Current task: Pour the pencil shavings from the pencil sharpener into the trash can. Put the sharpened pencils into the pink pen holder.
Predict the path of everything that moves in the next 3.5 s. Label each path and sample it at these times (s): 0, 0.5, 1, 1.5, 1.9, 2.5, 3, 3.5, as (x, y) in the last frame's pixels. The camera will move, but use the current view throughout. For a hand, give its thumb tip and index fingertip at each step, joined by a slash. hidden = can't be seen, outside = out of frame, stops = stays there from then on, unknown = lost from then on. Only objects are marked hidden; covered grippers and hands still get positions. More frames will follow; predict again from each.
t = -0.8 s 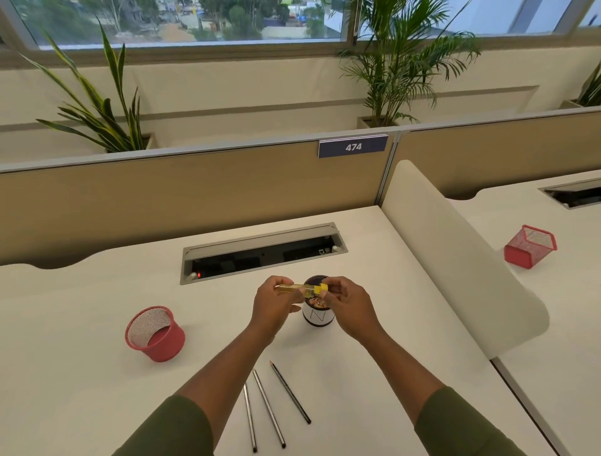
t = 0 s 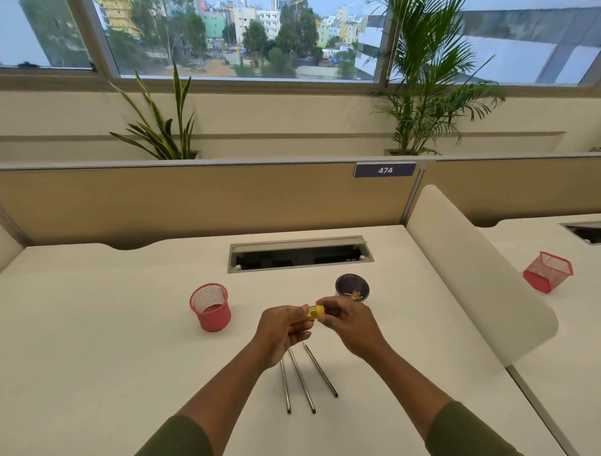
yellow pencil sharpener: (316, 311) (309, 322) (330, 324) (329, 347) (325, 349) (328, 365) (331, 381) (331, 381)
bunch of three dark pencils: (302, 380) (302, 380) (302, 380) (302, 380) (302, 380) (303, 375) (280, 348) (220, 301)
left hand: (308, 309)/(310, 313) (306, 331)/(306, 321) (301, 347)/(297, 342) (291, 370)/(277, 362) (280, 362)/(278, 361) (290, 359)/(287, 355) (278, 337)/(272, 335) (217, 296)/(213, 290)
right hand: (319, 315)/(316, 303) (311, 318)/(309, 317) (328, 323)/(328, 320) (323, 350)/(333, 344) (319, 348)/(327, 342) (311, 350)/(315, 353) (286, 332)/(283, 328) (218, 285)/(219, 284)

